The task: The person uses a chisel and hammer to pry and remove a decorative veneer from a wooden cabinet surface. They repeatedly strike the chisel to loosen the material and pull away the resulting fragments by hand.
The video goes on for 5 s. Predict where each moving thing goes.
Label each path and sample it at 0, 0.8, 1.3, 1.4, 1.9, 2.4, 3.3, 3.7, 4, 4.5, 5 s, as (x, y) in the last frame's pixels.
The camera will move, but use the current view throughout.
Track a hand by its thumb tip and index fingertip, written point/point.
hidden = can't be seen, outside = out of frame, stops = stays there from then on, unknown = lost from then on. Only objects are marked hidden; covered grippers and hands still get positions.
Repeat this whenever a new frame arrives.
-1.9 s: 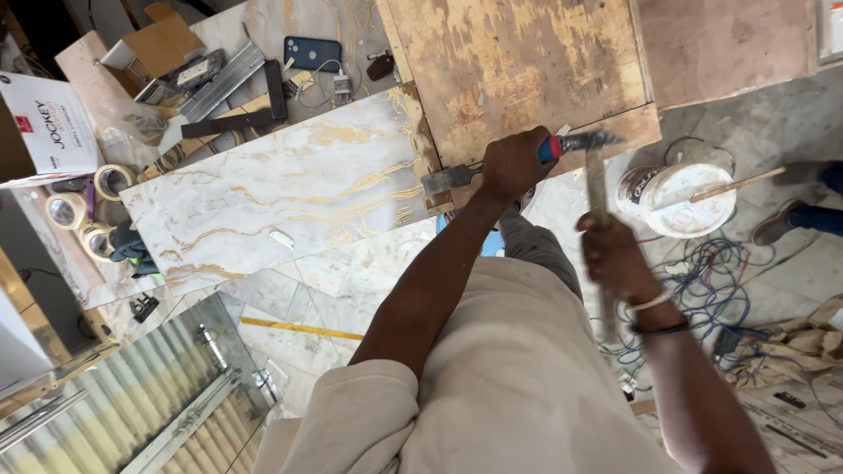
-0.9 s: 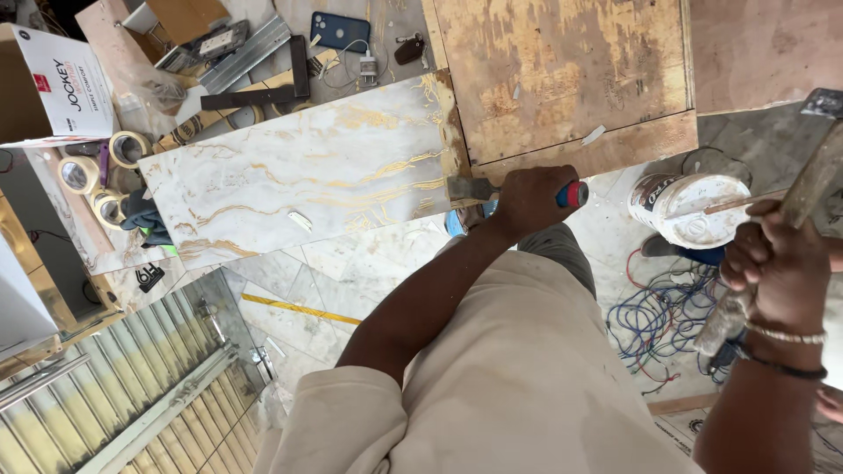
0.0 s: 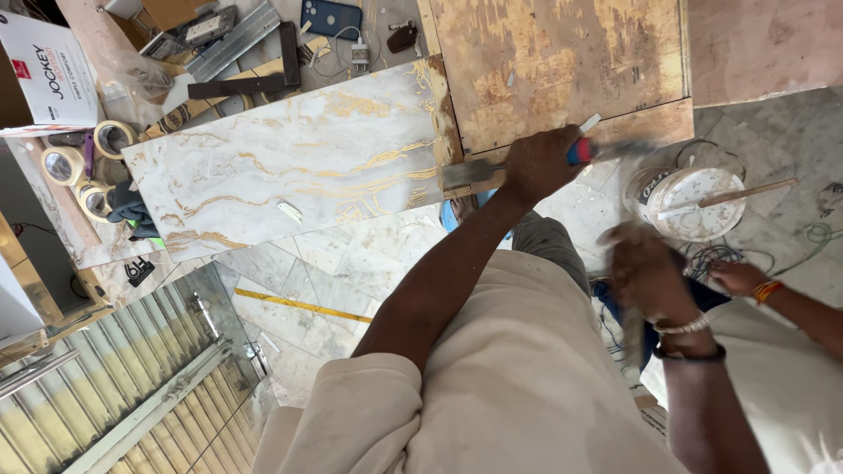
chisel with blue and red handle: (518, 162) (522, 184) (518, 177) (517, 172) (514, 171) (507, 181) (513, 169) (517, 176) stops
hammer with wooden handle: (630, 230) (762, 241) (706, 251) (761, 263) (707, 249) (784, 261) (729, 243) (679, 219) (676, 222) (681, 234) (684, 242)
left hand: (583, 153)/(566, 138) (592, 186)/(580, 171) (588, 174)/(576, 158) (586, 170)/(572, 154) (583, 164)/(569, 148) (570, 188)/(562, 172) (581, 167)/(572, 149) (585, 180)/(576, 160) stops
right hand: (654, 240)/(642, 250) (751, 249)/(730, 263) (685, 259)/(677, 262) (736, 254)/(730, 256) (681, 243)/(660, 245) (822, 226)/(787, 235) (747, 210)/(725, 217) (668, 225)/(653, 225) (662, 232)/(648, 231) (667, 245)/(653, 242) (670, 248)/(657, 245)

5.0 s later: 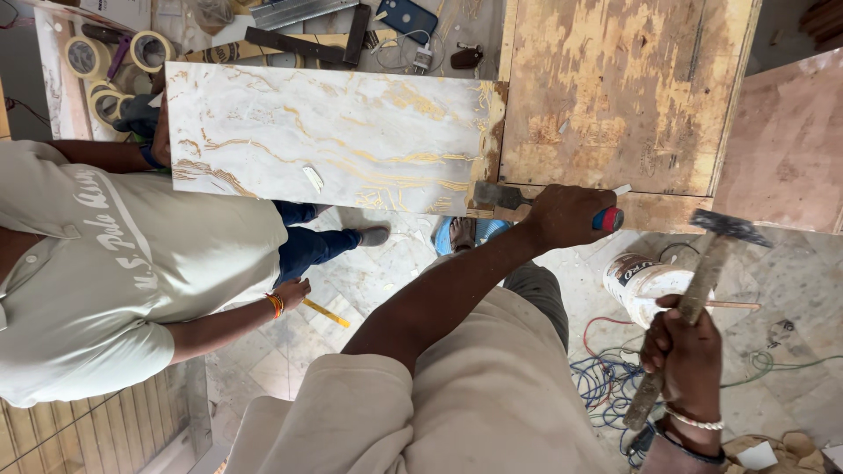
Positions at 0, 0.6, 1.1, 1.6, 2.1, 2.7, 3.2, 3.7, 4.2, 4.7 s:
chisel with blue and red handle: (548, 207) (572, 195) (548, 203) (545, 201) (546, 196) (504, 185) (526, 214) (543, 220) stops
hammer with wooden handle: (688, 309) (666, 302) (650, 297) (714, 315) (748, 332) (613, 278) (705, 289) (740, 319) (712, 318) (637, 314)
left hand: (610, 229)/(606, 209) (638, 207)/(634, 184) (613, 220)/(611, 198) (606, 220)/(604, 198) (607, 218)/(602, 198) (567, 208)/(563, 191) (585, 244)/(583, 226) (607, 244)/(600, 225) (602, 233)/(597, 218) (603, 227)/(598, 210)
right hand: (673, 312)/(661, 305) (678, 295)/(667, 290) (645, 300)/(637, 299) (702, 301)/(699, 305) (755, 301)/(741, 300) (608, 297)/(604, 284) (706, 287)/(687, 287) (739, 317)/(710, 322) (706, 319)/(679, 320) (659, 309)/(640, 308)

